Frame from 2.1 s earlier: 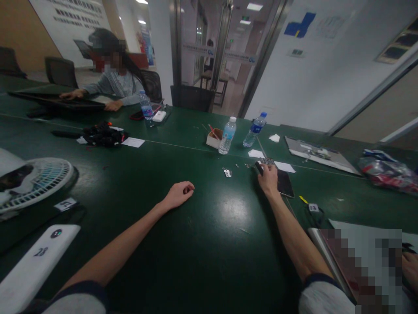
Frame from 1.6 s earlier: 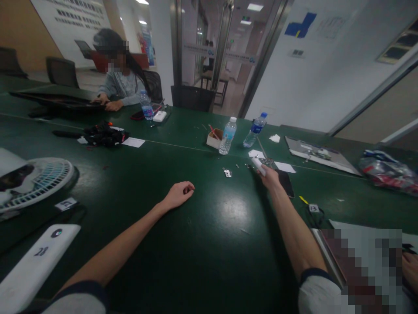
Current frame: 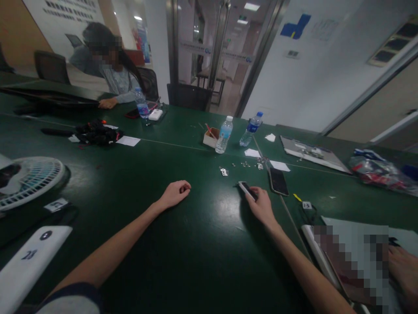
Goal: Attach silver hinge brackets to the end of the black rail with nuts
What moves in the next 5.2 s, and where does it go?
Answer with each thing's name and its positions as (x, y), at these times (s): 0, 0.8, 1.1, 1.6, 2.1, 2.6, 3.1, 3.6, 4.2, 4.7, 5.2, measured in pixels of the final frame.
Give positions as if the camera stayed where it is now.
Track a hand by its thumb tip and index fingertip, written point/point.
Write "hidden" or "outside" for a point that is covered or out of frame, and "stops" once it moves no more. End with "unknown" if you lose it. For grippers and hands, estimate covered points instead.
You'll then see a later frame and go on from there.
black rail with silver edges: (248, 191) (208, 252) (206, 245) (205, 214) (205, 214) (205, 215) (205, 218) (205, 217) (207, 222) stops
silver hinge bracket: (223, 172) (223, 172) (223, 172) (223, 172) (223, 172) (213, 180) (214, 186) stops
small silver nuts: (245, 164) (245, 164) (245, 164) hidden hidden hidden (220, 188) stops
left hand: (189, 190)/(191, 189) (214, 231)/(215, 225) (216, 226)/(218, 222) (208, 196)/(207, 193) (205, 197)/(207, 194) (205, 197)/(207, 195) (206, 200)/(208, 196) (198, 200)/(204, 195) (200, 202)/(205, 201) stops
right hand: (247, 194)/(248, 189) (246, 167)/(254, 162) (246, 162)/(253, 160) (219, 168)/(221, 162) (225, 171)/(225, 163) (213, 174)/(213, 166) (223, 198)/(220, 184) (228, 192)/(226, 191) (227, 198)/(228, 197) (220, 204)/(222, 204) (217, 205)/(216, 205)

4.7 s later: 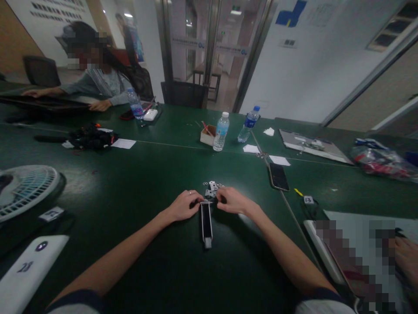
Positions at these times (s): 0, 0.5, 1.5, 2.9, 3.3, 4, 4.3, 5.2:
right hand: (220, 204)/(222, 204) (216, 205)/(216, 206) (224, 192)/(223, 190) (227, 193)/(226, 192) (225, 193)/(224, 193) (225, 197)/(223, 198) (227, 197)/(227, 198) (222, 205)/(221, 205)

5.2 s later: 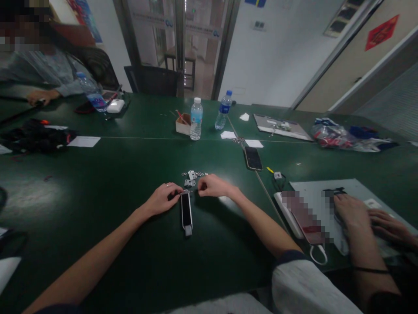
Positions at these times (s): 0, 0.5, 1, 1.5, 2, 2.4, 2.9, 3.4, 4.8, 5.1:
right hand: (201, 193)/(200, 194) (195, 191)/(197, 190) (196, 193)/(196, 193) (191, 194)/(191, 192) (207, 175)/(205, 173) (204, 174)/(203, 174) (206, 175)/(204, 175) (208, 178)/(206, 179) (198, 194)/(196, 193) (196, 195)/(194, 194)

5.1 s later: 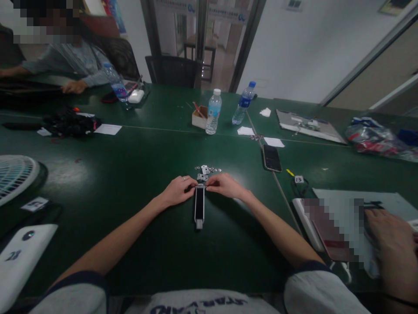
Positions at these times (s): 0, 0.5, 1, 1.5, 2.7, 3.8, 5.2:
right hand: (207, 189)/(205, 188) (216, 174)/(215, 173) (215, 169)/(211, 167) (215, 172)/(212, 172) (210, 190)/(210, 188) (214, 168)/(210, 166) (209, 191)/(209, 188)

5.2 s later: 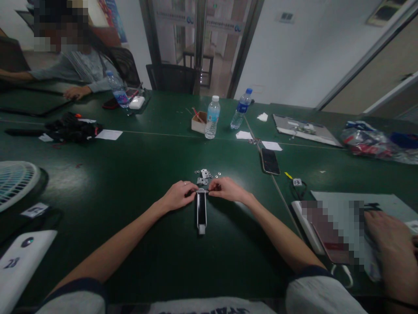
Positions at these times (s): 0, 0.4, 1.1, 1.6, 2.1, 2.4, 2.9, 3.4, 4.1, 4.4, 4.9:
silver hinge bracket: (204, 174) (204, 174) (204, 174) (204, 174) (204, 174) (204, 174) (204, 174) (204, 174) (204, 174) (203, 171) (219, 164)
right hand: (210, 195)/(210, 192) (209, 189)/(207, 186) (212, 174)/(212, 174) (216, 175)/(215, 175) (212, 182)/(212, 184) (213, 192)/(210, 191) (216, 188)/(211, 189) (204, 193)/(201, 191) (203, 180)/(203, 179) (199, 179)/(200, 179) (217, 167)/(217, 167)

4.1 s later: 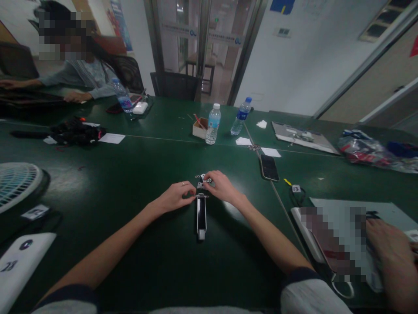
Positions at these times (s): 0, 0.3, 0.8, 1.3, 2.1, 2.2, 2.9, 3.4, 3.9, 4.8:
silver hinge bracket: (203, 177) (204, 176) (220, 169) (224, 169) stops
right hand: (204, 184)/(204, 184) (200, 184)/(201, 184) (218, 172)/(218, 173) (220, 181)/(219, 179) (219, 185)/(216, 183) (218, 185)/(217, 184) (218, 183)/(219, 184) (199, 194)/(201, 198) (200, 192)/(202, 197) (209, 197)/(209, 200)

